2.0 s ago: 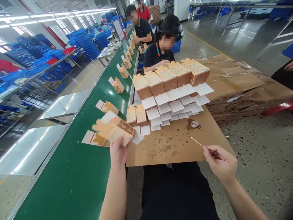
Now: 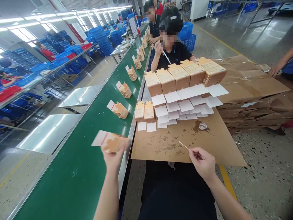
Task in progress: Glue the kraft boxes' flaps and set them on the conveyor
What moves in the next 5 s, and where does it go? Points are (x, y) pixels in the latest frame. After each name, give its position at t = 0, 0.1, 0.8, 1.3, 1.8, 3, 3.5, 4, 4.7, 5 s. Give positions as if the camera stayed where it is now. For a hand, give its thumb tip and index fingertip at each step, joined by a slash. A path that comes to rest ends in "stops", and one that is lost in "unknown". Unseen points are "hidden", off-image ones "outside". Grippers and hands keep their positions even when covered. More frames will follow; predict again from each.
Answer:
glue swab: (185, 146) (184, 145) (191, 140) (197, 148) (167, 153) (186, 147) (210, 139) (207, 128) (165, 149) (167, 146)
kraft box with white flaps: (112, 142) (103, 142) (130, 84) stops
kraft box with white flaps: (140, 111) (140, 111) (140, 111) (127, 123) (143, 137) (115, 134) (129, 96) stops
kraft box with white flaps: (149, 111) (149, 111) (149, 111) (149, 111) (149, 111) (149, 111) (149, 111) (142, 116) (147, 130) (147, 130)
left hand: (125, 144)/(112, 141) (117, 142)/(104, 141) (127, 121)/(125, 121) (132, 126)/(131, 124) (148, 141)/(144, 135) (123, 138)/(108, 135) (128, 131)/(123, 129) (143, 121)/(142, 119) (154, 138)/(145, 131) (155, 138)/(146, 132)
right hand: (189, 149)/(189, 154) (189, 148)/(189, 153) (196, 144)/(197, 148) (201, 153)/(201, 156) (171, 155)/(172, 163) (191, 150)/(191, 156) (215, 144)/(215, 148) (206, 130)/(211, 136) (170, 152)/(170, 158) (170, 149)/(171, 155)

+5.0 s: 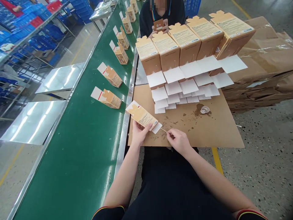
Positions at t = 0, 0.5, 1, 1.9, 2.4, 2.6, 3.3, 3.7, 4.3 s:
glue swab: (164, 131) (178, 128) (183, 126) (203, 126) (188, 133) (181, 132) (161, 141) (165, 136) (182, 137)
kraft box with white flaps: (143, 116) (150, 124) (100, 127) (103, 112) stops
kraft box with white flaps: hidden hidden (132, 50) (139, 90) (141, 113) (142, 114) (139, 120) (140, 123) (148, 130)
left hand: (152, 124)/(142, 117) (158, 131)/(147, 124) (114, 127)/(96, 127) (136, 89)/(134, 92) (132, 112)/(132, 111) (140, 114)/(140, 115) (143, 122)/(137, 120) (144, 124)/(136, 122) (157, 135)/(146, 127)
right hand: (168, 133)/(169, 139) (183, 131)/(182, 136) (188, 129)/(188, 134) (209, 130)/(207, 133) (194, 136)/(193, 140) (189, 136)/(189, 141) (166, 142)/(166, 149) (169, 138)/(170, 145) (187, 141)/(187, 147)

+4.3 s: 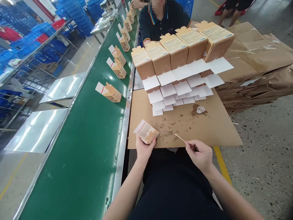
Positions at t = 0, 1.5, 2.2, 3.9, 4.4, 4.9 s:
glue swab: (181, 138) (200, 134) (167, 140) (191, 136) (199, 135) (196, 136)
kraft box with white flaps: (147, 133) (111, 86) stops
kraft box with white flaps: (143, 62) (128, 58) (144, 121) (99, 129) (100, 119) (100, 119)
kraft box with white flaps: hidden hidden hidden (137, 97) (137, 97) (132, 104)
left hand: (157, 137)/(146, 130) (128, 59)/(129, 66) (152, 125)/(145, 121) (117, 129)/(99, 126) (115, 122)/(111, 120) (136, 111)/(131, 110)
right hand: (186, 141)/(186, 148) (206, 140)/(204, 145) (173, 142)/(172, 147) (195, 141)/(195, 145) (202, 139)/(203, 142) (201, 141)/(201, 146)

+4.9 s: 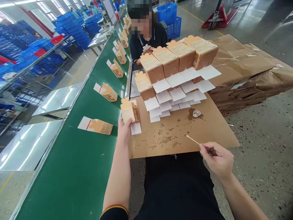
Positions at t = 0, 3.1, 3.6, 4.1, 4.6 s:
glue swab: (194, 141) (212, 127) (180, 140) (164, 147) (178, 138)
kraft box with white flaps: (130, 112) (109, 88) stops
kraft box with white flaps: hidden (131, 112) (139, 131) (142, 131) (155, 134)
left hand: (134, 118)/(129, 118) (129, 113)/(127, 116) (140, 136)/(136, 130) (146, 137)/(138, 131) (158, 145)/(147, 135)
right hand: (200, 145)/(200, 151) (216, 130)/(220, 134) (187, 144)/(186, 149) (169, 148)/(170, 156) (184, 141)/(184, 148)

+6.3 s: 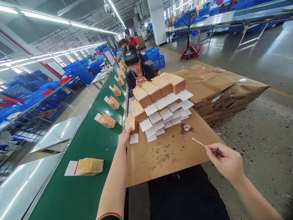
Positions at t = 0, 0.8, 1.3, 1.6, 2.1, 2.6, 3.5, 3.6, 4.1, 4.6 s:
glue swab: (199, 142) (192, 128) (162, 172) (167, 160) (174, 162) (178, 156) (198, 136) (196, 131) (192, 129) (161, 174)
kraft box with white flaps: (131, 123) (136, 156) (140, 154) (140, 154) (148, 158) (92, 174) (111, 123) stops
kraft box with white flaps: hidden hidden (132, 126) (132, 126) (132, 126) (132, 126) (128, 135) (125, 144) (136, 154) (137, 156)
left hand: (132, 125)/(132, 127) (146, 159)/(139, 153) (152, 159)/(142, 152) (153, 160)/(143, 155) (159, 163)/(146, 158) (107, 171)/(93, 172) (129, 137)/(125, 138) (126, 149)/(124, 146) (146, 161)/(138, 154) (148, 162)/(140, 156)
right hand: (207, 147)/(208, 153) (195, 128)/(199, 133) (167, 173)/(170, 180) (173, 162)/(174, 170) (181, 165)/(181, 172) (184, 158)/(186, 164) (202, 139)/(205, 144) (199, 134)/(203, 139) (195, 132)/(196, 136) (168, 175)/(171, 183)

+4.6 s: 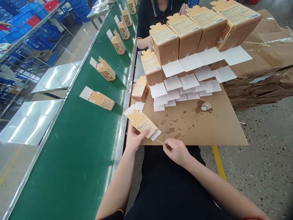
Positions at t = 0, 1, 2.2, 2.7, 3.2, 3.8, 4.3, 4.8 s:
glue swab: (159, 141) (183, 132) (209, 109) (211, 109) (165, 140) (181, 135) (188, 135) (211, 125)
kraft box with white flaps: (141, 122) hidden (95, 111) stops
kraft box with white flaps: (140, 89) (140, 89) hidden (146, 124) (150, 117) (160, 127) (123, 126) (91, 118)
right hand: (165, 143)/(166, 150) (189, 137)/(188, 143) (211, 111)/(214, 117) (215, 111)/(216, 116) (171, 143)/(170, 149) (187, 139)/(186, 144) (194, 139)/(192, 144) (216, 129)/(214, 133)

